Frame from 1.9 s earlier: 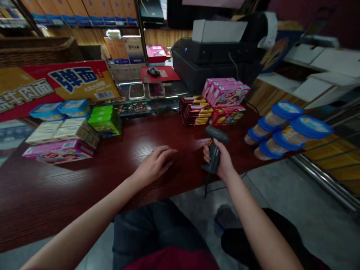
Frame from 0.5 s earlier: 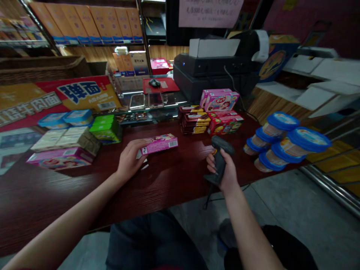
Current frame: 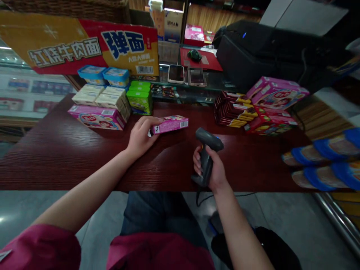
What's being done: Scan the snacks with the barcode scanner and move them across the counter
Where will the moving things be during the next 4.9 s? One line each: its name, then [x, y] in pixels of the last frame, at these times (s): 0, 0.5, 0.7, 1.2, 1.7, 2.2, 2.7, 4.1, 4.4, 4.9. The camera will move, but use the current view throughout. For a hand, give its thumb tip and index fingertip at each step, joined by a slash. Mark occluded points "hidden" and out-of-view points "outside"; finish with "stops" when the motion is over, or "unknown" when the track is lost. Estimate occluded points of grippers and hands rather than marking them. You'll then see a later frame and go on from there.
black barcode scanner: [206, 154] [205, 155] [205, 156] [207, 159] [208, 159] [201, 158] [218, 160] [284, 166] [283, 168] [218, 157]
pink snack box: [169, 124] [173, 127] [172, 127] [146, 135] [94, 128] [98, 127] [96, 123] stops
pink snack box: [280, 95] [280, 95] [280, 95] [280, 95] [280, 95] [280, 95] [280, 95] [284, 99] [282, 115] [178, 124]
left hand: [158, 131]/[160, 124] [161, 134]/[165, 128] [162, 134]/[165, 128] [132, 137]/[123, 122] [74, 129]/[65, 115] [76, 128]/[63, 111] [153, 161]/[157, 156] [276, 101]/[289, 93] [265, 117]/[279, 106] [168, 135]/[176, 127]
right hand: [205, 146]/[198, 151] [203, 147]/[197, 152] [203, 148]/[197, 153] [204, 150]/[201, 154] [205, 152]/[208, 149] [195, 151]/[197, 152] [216, 151]/[212, 154] [290, 157]/[277, 158] [288, 161]/[275, 162] [217, 147]/[210, 151]

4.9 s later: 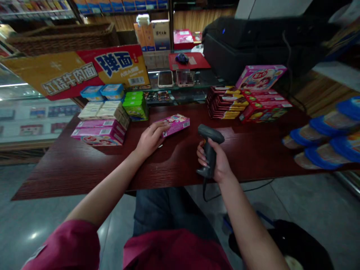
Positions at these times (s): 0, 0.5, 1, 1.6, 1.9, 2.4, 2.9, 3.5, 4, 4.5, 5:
black barcode scanner: [210, 149] [204, 151] [206, 153] [200, 153] [201, 153] [216, 149] [267, 149] [274, 149] [270, 150] [218, 150] [217, 151]
pink snack box: [173, 124] [175, 127] [146, 152] [96, 147] stops
red cartoon snack box: [268, 112] [268, 112] [268, 112] [268, 112] [268, 112] [268, 112] [268, 112] [266, 111] [247, 118] [186, 126] [186, 126]
left hand: [163, 136]/[169, 128] [166, 136]/[172, 131] [133, 158]/[129, 143] [79, 151]/[71, 137] [83, 149]/[71, 133] [119, 162]/[96, 147] [220, 135]/[231, 123] [256, 116]/[263, 102] [228, 124]/[240, 108] [170, 133]/[173, 123] [169, 133]/[173, 124]
right hand: [207, 139]/[202, 145] [201, 140]/[198, 147] [202, 144]/[201, 149] [194, 147]/[197, 149] [196, 145]/[198, 149] [213, 139]/[212, 144] [269, 138]/[264, 144] [279, 139]/[270, 143] [274, 141]/[267, 144] [216, 142]/[212, 146] [215, 143]/[211, 147]

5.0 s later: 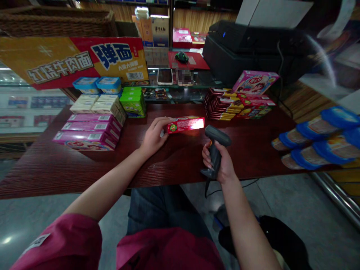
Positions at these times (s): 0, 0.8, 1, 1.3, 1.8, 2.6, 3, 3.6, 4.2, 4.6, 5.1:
black barcode scanner: [215, 151] [213, 153] [213, 153] [211, 153] [212, 153] [254, 150] [264, 151] [266, 152] [218, 151] [205, 151] [204, 152]
pink snack box: [255, 83] [255, 83] [255, 83] [255, 83] [255, 83] [255, 83] [255, 83] [268, 83] [177, 128] [171, 125] [174, 126]
red cartoon snack box: [185, 125] [94, 86] [95, 88] [94, 88] [84, 86] [88, 85] stops
left hand: [168, 131]/[173, 122] [68, 89]/[50, 66] [68, 89]/[56, 67] [66, 86]/[56, 67] [59, 88]/[37, 63] [224, 130]/[237, 119] [253, 84]/[262, 62] [251, 90]/[255, 78] [162, 134]/[167, 127] [156, 132]/[163, 125] [160, 131]/[164, 125]
right hand: [213, 142]/[209, 146] [208, 146]/[208, 147] [207, 146]/[208, 147] [205, 146]/[208, 148] [208, 146]/[209, 145] [255, 140]/[250, 144] [269, 142]/[259, 144] [271, 143]/[263, 146] [217, 142]/[210, 146] [203, 144]/[198, 148] [203, 144]/[198, 149]

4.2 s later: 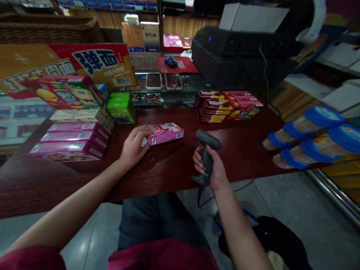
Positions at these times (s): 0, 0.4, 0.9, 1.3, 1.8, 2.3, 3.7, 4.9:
black barcode scanner: [206, 155] [193, 156] [193, 158] [194, 160] [191, 163] [193, 161] [251, 152] [266, 152]
pink snack box: [165, 133] [160, 130] [163, 131] [149, 151] [84, 172] [67, 162] [52, 165] [52, 165]
red cartoon snack box: [247, 110] [247, 110] [247, 110] [247, 110] [247, 110] [247, 110] [247, 110] [259, 123]
left hand: [151, 140]/[155, 133] [145, 138]/[150, 131] [148, 138]/[151, 131] [134, 157]/[127, 146] [62, 183]/[56, 169] [46, 174]/[34, 160] [189, 155]/[204, 152] [241, 124]/[253, 117]
right hand: [205, 147]/[199, 151] [191, 149]/[186, 153] [191, 150]/[187, 155] [191, 152]/[189, 156] [186, 152]/[188, 159] [190, 148]/[186, 157] [252, 141]/[245, 146] [272, 145]/[262, 148]

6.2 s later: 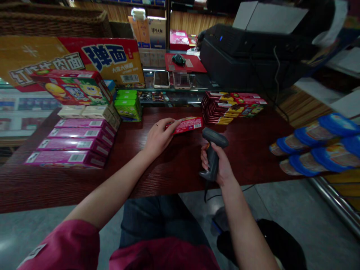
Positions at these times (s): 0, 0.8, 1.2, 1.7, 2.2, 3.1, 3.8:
black barcode scanner: [212, 152] [212, 157] [211, 158] [211, 156] [219, 154] [276, 157] [277, 160]
red cartoon snack box: [186, 124] [83, 105] [69, 97] [73, 98] [63, 92] stops
red cartoon snack box: [251, 107] [251, 107] [251, 107] [251, 107] [251, 107] [258, 107] [263, 129]
left hand: [173, 132]/[180, 120] [59, 117]/[29, 86] [45, 100]/[27, 79] [49, 101]/[29, 81] unknown
right hand: [210, 142]/[205, 148] [209, 148]/[208, 151] [208, 150]/[206, 151] [205, 149]/[206, 150] [220, 145]/[214, 149] [280, 150]/[268, 151] [281, 153]/[270, 155]

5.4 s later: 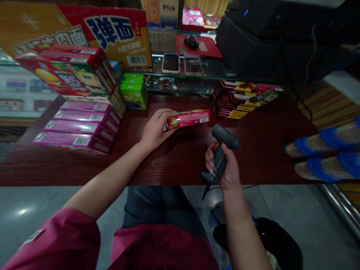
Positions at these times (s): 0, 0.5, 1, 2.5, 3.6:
black barcode scanner: [220, 152] [221, 158] [218, 159] [286, 158] [284, 160]
red cartoon snack box: [188, 119] [101, 90] [72, 97] hidden [121, 95]
red cartoon snack box: [265, 94] [265, 94] [265, 94] [268, 92] [309, 83]
left hand: [176, 127]/[178, 116] [83, 106]/[54, 80] [41, 96]/[27, 78] [271, 108]/[282, 97] [297, 87]/[321, 73]
right hand: [220, 144]/[213, 149] [218, 150]/[213, 152] [215, 149]/[212, 151] [292, 150]/[280, 152] [290, 151]/[282, 154]

